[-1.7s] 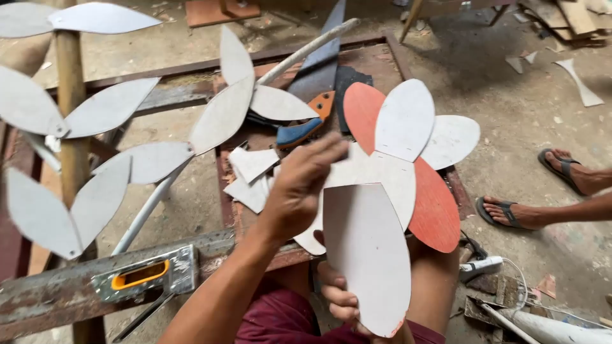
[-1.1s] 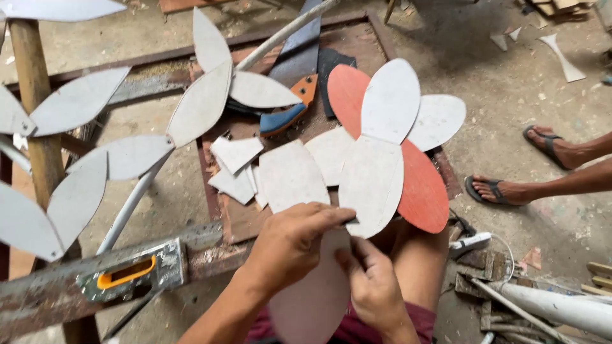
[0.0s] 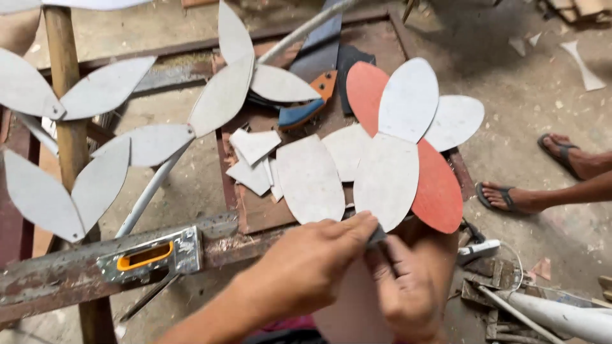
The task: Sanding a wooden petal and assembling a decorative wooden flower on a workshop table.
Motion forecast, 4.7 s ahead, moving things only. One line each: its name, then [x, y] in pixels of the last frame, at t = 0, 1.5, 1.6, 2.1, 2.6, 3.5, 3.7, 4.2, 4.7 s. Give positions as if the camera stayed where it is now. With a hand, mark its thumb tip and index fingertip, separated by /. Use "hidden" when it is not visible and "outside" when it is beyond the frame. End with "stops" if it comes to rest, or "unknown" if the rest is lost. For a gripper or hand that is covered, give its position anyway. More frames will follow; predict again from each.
white wooden petal: [352, 301] [381, 219] [366, 226] [361, 257] [341, 276] [341, 251] [359, 274] [381, 229] [412, 160]
folded black sandpaper: [375, 234] [307, 230] [300, 225] [336, 173] [329, 188] [316, 214] [362, 233] [335, 232] [265, 240]
left hand: [331, 271]/[376, 221] [323, 245]/[318, 212] [320, 237]/[315, 216] [329, 188]/[336, 157] [328, 181]/[345, 173] [298, 228]/[325, 211] [343, 242]/[367, 228] [337, 250]/[345, 225] [258, 244]/[265, 226]
right hand: [371, 252]/[359, 248] [428, 232]/[431, 230] [413, 242]/[414, 225] [379, 256]/[367, 236] [357, 273]/[345, 254] [399, 261]/[483, 248] [370, 273]/[369, 270] [404, 234]/[397, 217] [432, 166]/[481, 151]

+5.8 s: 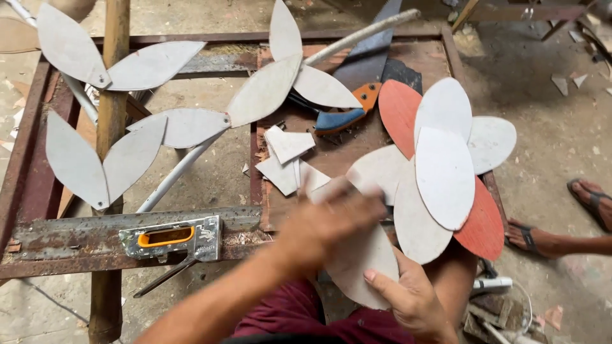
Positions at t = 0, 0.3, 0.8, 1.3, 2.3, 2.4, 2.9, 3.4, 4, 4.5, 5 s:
smudged off-white wooden petal: [359, 248] [348, 246] [362, 287] [377, 287] [373, 291] [381, 293] [377, 252] [431, 216] [377, 265] [365, 261] [397, 280]
folded black sandpaper: hidden hidden [360, 224] [313, 219] [395, 218] [365, 235] [370, 188] [350, 261] [358, 212] [356, 204] [331, 220]
left hand: [347, 224]/[381, 207] [298, 199]/[346, 174] [318, 249]/[362, 218] [295, 233]/[317, 208] [346, 243]/[396, 211] [328, 252]/[371, 226] [365, 212]/[366, 177] [340, 285]/[349, 253] [348, 232]/[371, 206] [344, 216]/[364, 198] [320, 242]/[331, 213]
right hand: [369, 270]/[359, 245] [366, 274]/[352, 243] [374, 252]/[362, 235] [388, 256]/[373, 245] [393, 256]/[382, 249] [399, 261]/[387, 257] [401, 233]/[400, 215] [462, 222]/[454, 216] [379, 261]/[407, 223] [381, 263]/[386, 276] [406, 250]/[397, 242]

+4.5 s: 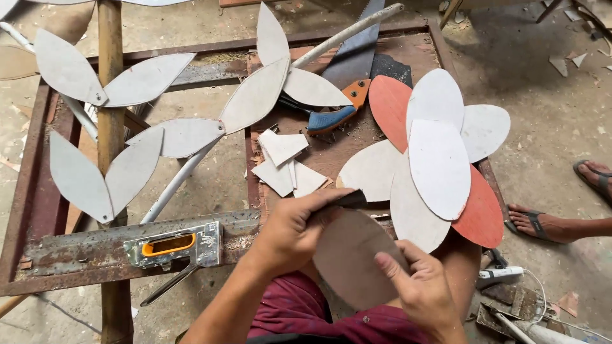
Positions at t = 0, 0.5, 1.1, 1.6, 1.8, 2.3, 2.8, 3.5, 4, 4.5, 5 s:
smudged off-white wooden petal: [357, 256] [384, 276] [373, 273] [373, 290] [370, 289] [365, 298] [379, 284] [366, 298] [386, 296] [401, 289] [403, 282]
folded black sandpaper: [346, 201] [324, 218] [325, 217] [324, 210] [358, 221] [385, 237] [380, 236] [362, 239] [327, 236] [324, 242] [320, 248]
left hand: [335, 214]/[354, 194] [314, 241]/[323, 211] [320, 240]/[326, 206] [321, 214]/[331, 196] [344, 224]/[359, 215] [342, 257]/[394, 225] [367, 268]/[387, 232] [350, 258]/[367, 226] [324, 253]/[340, 215] [309, 296]/[344, 262] [307, 245]/[318, 215]
right hand: [378, 257]/[384, 270] [402, 243]/[394, 235] [396, 254]/[396, 257] [381, 253]/[376, 235] [378, 252]/[372, 231] [376, 259]/[367, 237] [401, 241]/[400, 227] [372, 255]/[363, 237] [405, 250]/[399, 235] [426, 251]/[423, 235] [430, 240]/[430, 225]

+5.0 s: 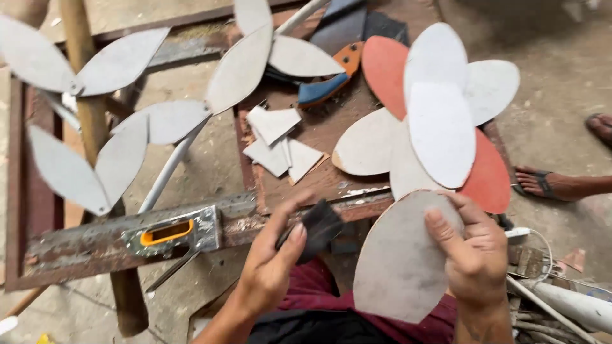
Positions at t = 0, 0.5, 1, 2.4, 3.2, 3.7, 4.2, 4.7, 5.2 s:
smudged off-white wooden petal: [405, 256] [362, 277] [357, 281] [360, 260] [372, 248] [372, 262] [366, 246] [359, 242] [365, 279]
folded black sandpaper: [316, 229] [347, 222] [359, 225] [372, 229] [375, 234] [372, 242] [380, 241] [379, 252] [344, 198]
left hand: [301, 227]/[312, 195] [366, 260]/[358, 196] [345, 232]/[353, 208] [366, 255]/[386, 241] [378, 262]/[361, 208] [364, 257]/[370, 224] [381, 267]/[384, 239] [379, 269]/[379, 271] [323, 229]/[344, 181]
right hand: [432, 212]/[432, 196] [373, 222]/[366, 204] [369, 229]/[361, 205] [388, 238]/[370, 224] [404, 235]/[379, 224] [396, 239]/[376, 230] [406, 233]/[388, 219] [412, 253]/[394, 249] [403, 242]/[415, 210]

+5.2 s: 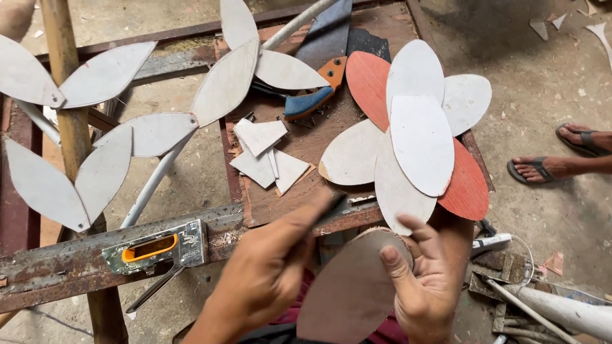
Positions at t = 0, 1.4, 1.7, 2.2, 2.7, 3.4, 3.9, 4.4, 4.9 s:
smudged off-white wooden petal: [352, 290] [381, 284] [427, 236] [382, 248] [378, 249] [333, 252] [357, 264] [351, 283] [364, 290]
folded black sandpaper: [328, 209] [405, 213] [305, 231] [340, 224] [342, 234] [325, 190] [274, 173] hidden hidden
left hand: [309, 240]/[328, 193] [363, 247]/[410, 206] [280, 261]/[300, 222] [344, 235]/[349, 197] [333, 258]/[340, 217] [319, 201]/[330, 175] [269, 192]/[270, 158] [310, 204]/[343, 173] [347, 230]/[375, 212]
right hand: [387, 251]/[398, 219] [411, 227]/[411, 214] [501, 194]/[502, 189] [424, 211]/[424, 197] [422, 204]/[422, 192] [409, 235]/[394, 189] [389, 221]/[383, 218] [372, 242]/[358, 224] [378, 241]/[362, 225]

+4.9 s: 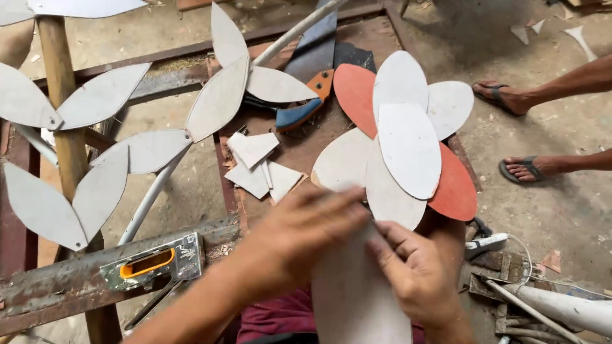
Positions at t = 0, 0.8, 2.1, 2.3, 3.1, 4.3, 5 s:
smudged off-white wooden petal: [359, 291] [369, 296] [376, 291] [363, 301] [359, 294] [380, 254] [372, 196]
folded black sandpaper: hidden [356, 219] [379, 232] [387, 223] [368, 186] [367, 196] [293, 174]
left hand: [338, 233]/[363, 214] [322, 238]/[370, 226] [349, 256]/[379, 223] [351, 247]/[386, 212] [355, 215]/[371, 179] [360, 227]/[366, 183] [303, 186]/[297, 152]
right hand: [370, 243]/[354, 228] [379, 251]/[362, 232] [392, 236]/[377, 230] [379, 247]/[370, 241] [366, 246]/[351, 239] [427, 197]/[417, 197] [422, 224]/[435, 202]

